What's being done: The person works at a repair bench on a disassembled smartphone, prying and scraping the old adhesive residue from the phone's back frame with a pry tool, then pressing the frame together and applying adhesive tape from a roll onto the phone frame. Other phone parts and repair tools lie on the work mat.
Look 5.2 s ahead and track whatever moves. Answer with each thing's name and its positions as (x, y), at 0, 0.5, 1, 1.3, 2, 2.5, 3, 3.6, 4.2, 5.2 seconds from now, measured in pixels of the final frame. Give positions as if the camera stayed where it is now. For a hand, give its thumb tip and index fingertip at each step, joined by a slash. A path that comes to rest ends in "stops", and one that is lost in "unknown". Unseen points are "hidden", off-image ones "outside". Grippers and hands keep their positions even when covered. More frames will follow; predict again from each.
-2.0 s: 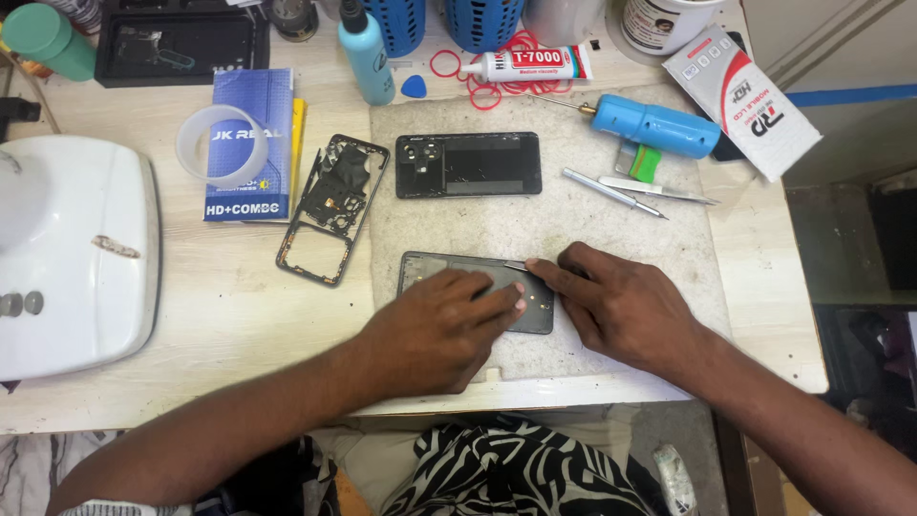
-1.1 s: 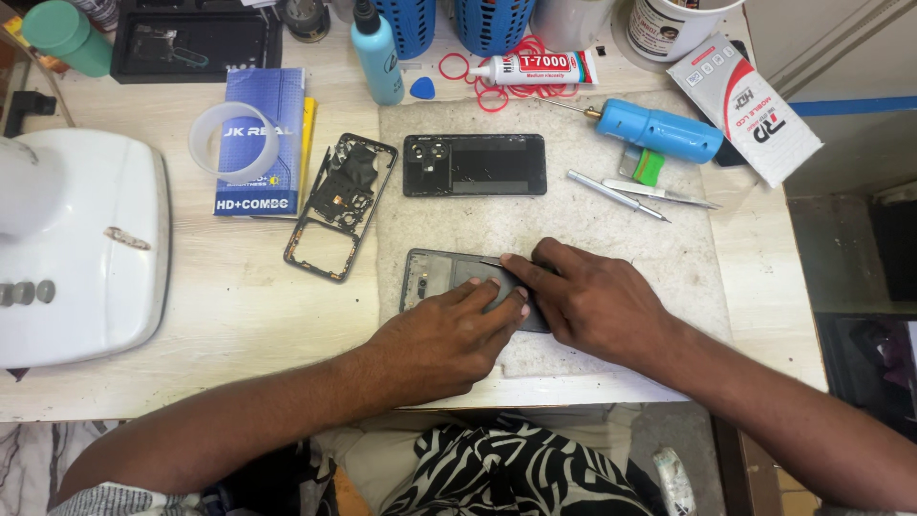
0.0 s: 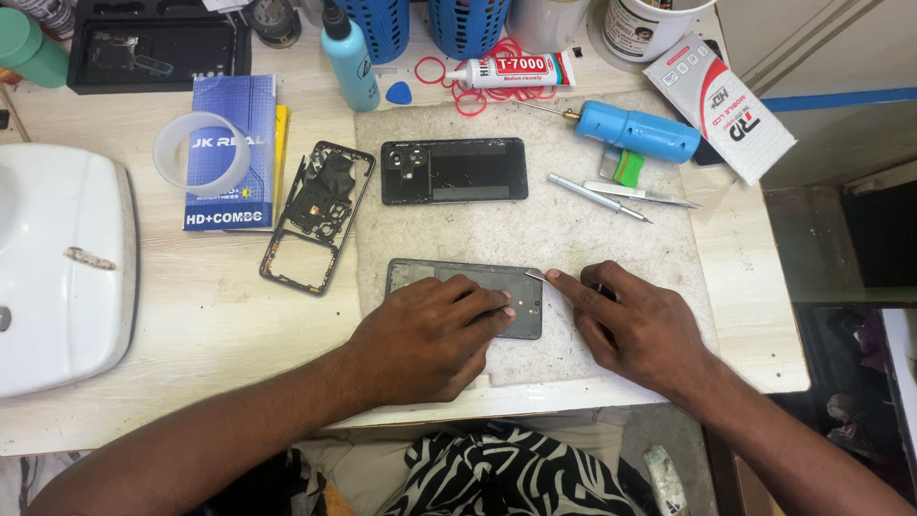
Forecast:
green-handled metal pry tool: (565, 282) (562, 278) (566, 279) (566, 280) (546, 275) (550, 278) (528, 269) (495, 263) (518, 265) (522, 265)
right hand: (579, 314)/(551, 274) (577, 313)/(547, 272) (581, 315)/(555, 276) (583, 315)/(556, 276) (563, 309)/(531, 269) (566, 317)/(533, 265) (543, 312)/(509, 260) (516, 314)/(484, 258) (536, 300)/(499, 259) (546, 306)/(503, 258)

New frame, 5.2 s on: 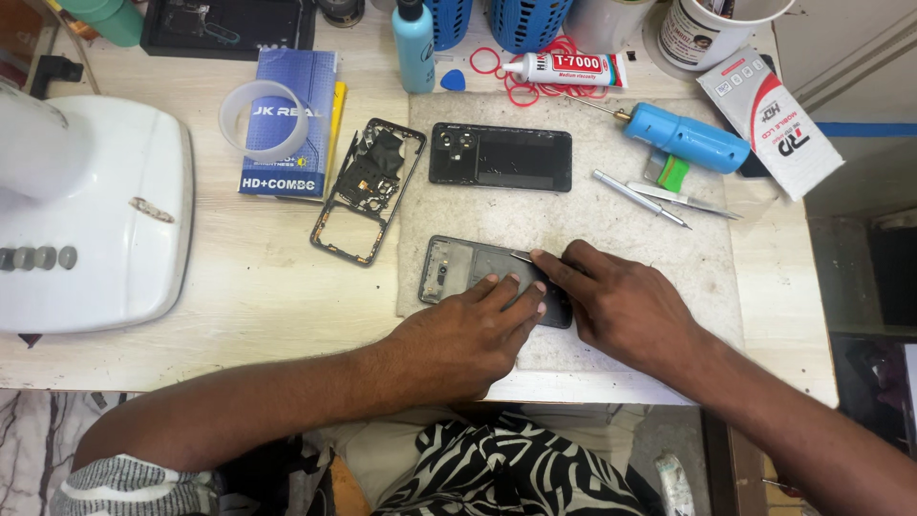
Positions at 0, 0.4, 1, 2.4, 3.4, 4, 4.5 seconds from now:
phone chassis with black and silver inner plate: (497, 281) (497, 281) (497, 281) (540, 313) stops
green-handled metal pry tool: (550, 262) (550, 262) (543, 260) (598, 259) (598, 289) (603, 309) (579, 298)
left hand: (507, 350)/(523, 306) (507, 351)/(523, 307) (510, 348)/(522, 304) (496, 356)/(515, 260) (481, 355)/(497, 275) (482, 351)/(499, 280) (482, 355)/(504, 289)
right hand: (570, 305)/(533, 253) (574, 303)/(532, 251) (568, 305)/(528, 252) (586, 287)/(581, 267) (614, 316)/(584, 268) (628, 341)/(596, 295) (596, 335)/(564, 279)

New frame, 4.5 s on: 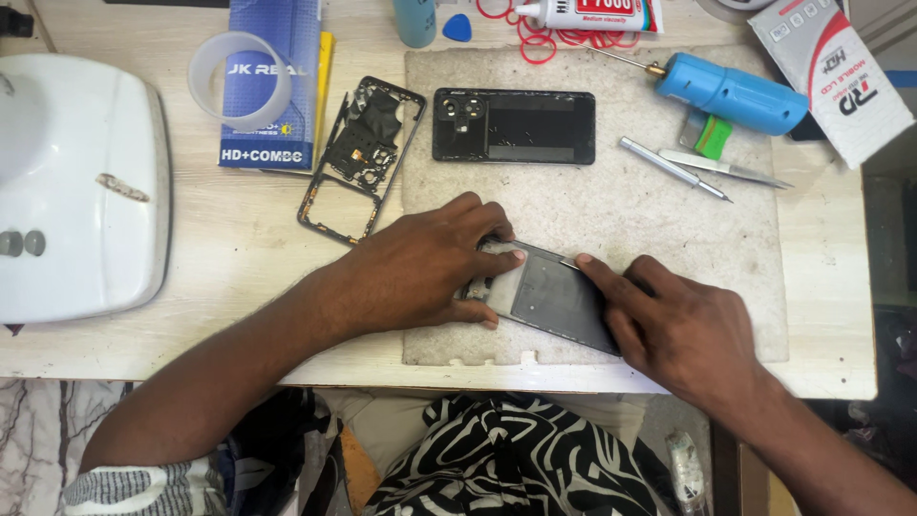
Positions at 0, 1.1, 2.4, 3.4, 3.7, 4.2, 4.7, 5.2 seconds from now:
green-handled metal pry tool: (593, 272) (590, 272) (563, 263) (555, 254) (571, 261) (546, 248) (548, 248) (567, 256)
right hand: (610, 312)/(578, 252) (605, 303)/(579, 255) (574, 300)/(551, 249) (562, 290)/(544, 243) (576, 297)/(559, 246) (553, 286)/(534, 238) (554, 290)/(537, 241) (577, 297)/(555, 240)

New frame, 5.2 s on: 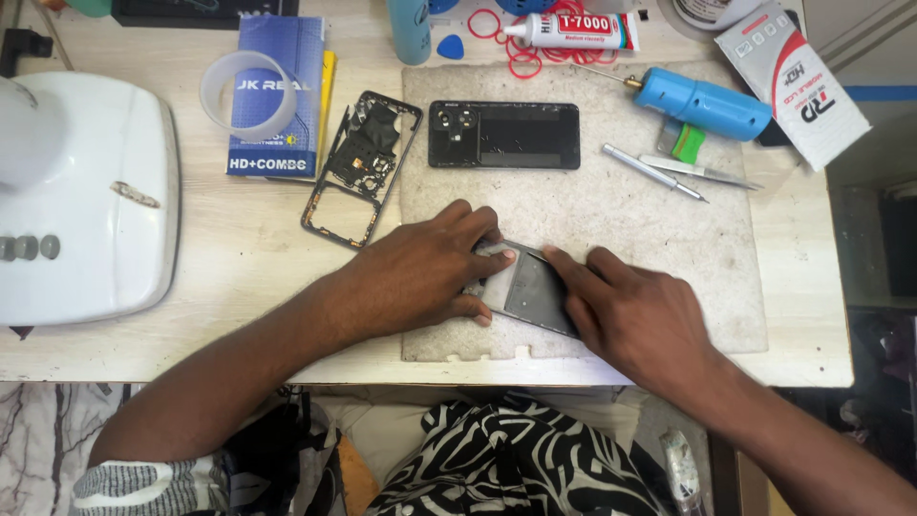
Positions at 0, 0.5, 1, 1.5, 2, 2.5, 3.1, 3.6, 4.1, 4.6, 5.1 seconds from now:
phone chassis with black and silver inner plate: (534, 290) (531, 283) (538, 286) (532, 294) (566, 272) (579, 277) (571, 285) (568, 296) (567, 291) (523, 275) (524, 278)
green-handled metal pry tool: (559, 261) (557, 257) (583, 254) (578, 268) (670, 251) (696, 263) (812, 356) (714, 318) (646, 292) (597, 273) (585, 273)
left hand: (481, 328)/(504, 260) (489, 317)/(496, 257) (485, 321)/(497, 264) (513, 260)/(499, 248) (499, 150)/(545, 195) (524, 413)/(560, 203) (523, 387)/(540, 215) (511, 398)/(537, 226) (517, 381)/(540, 228) (462, 332)/(492, 222) (469, 318)/(504, 247)
right hand: (569, 300)/(547, 245) (561, 292)/(543, 239) (594, 285)/(574, 240) (550, 349)/(575, 258) (598, 331)/(651, 215) (606, 345)/(671, 222) (703, 430)/(712, 278) unknown

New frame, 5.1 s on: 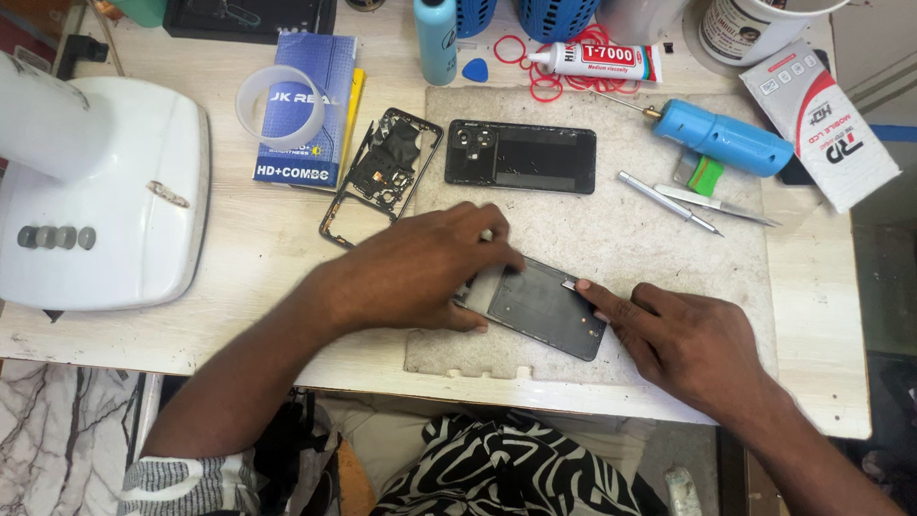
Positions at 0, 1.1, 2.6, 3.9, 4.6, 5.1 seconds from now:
phone chassis with black and silver inner plate: (533, 298) (530, 299) (518, 289) (507, 283) stops
green-handled metal pry tool: (596, 297) (592, 292) (542, 260) hidden hidden hidden
left hand: (476, 334)/(515, 265) (479, 322)/(531, 309) (501, 359)/(494, 328) (499, 347)/(500, 321) (500, 345)/(501, 318) (479, 363)/(469, 345)
right hand: (619, 327)/(579, 279) (610, 328)/(578, 276) (554, 293)/(531, 246) (526, 279)/(508, 235) (521, 273)/(499, 229) (531, 286)/(512, 234)

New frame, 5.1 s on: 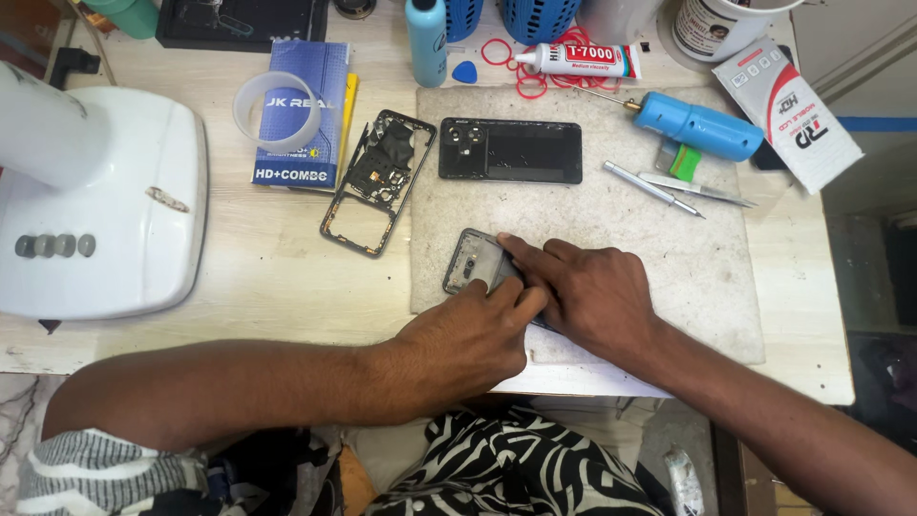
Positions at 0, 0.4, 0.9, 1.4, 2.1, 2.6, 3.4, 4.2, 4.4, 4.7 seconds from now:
phone chassis with black and silver inner plate: (507, 277) (526, 287) (545, 288) (574, 281) (569, 290) (567, 291) (568, 291) (567, 292) stops
green-handled metal pry tool: hidden hidden (618, 231) (623, 241) (564, 258) (562, 259) (563, 258) (561, 258) hidden hidden
left hand: (479, 359)/(468, 342) (491, 342)/(495, 318) (481, 311)/(488, 245) (525, 316)/(516, 248) (516, 358)/(540, 312) (512, 356)/(538, 314) (512, 357)/(539, 315) (514, 356)/(538, 316) (510, 353)/(534, 316) (509, 349)/(535, 312)
right hand: (526, 282)/(505, 231) (544, 266)/(522, 218) (612, 242)/(607, 212) (611, 252)/(605, 222) (586, 284)/(549, 251) (585, 288)/(550, 250) (588, 289)/(552, 251) (587, 290)/(551, 250) (579, 291)/(544, 248) (569, 286)/(537, 245)

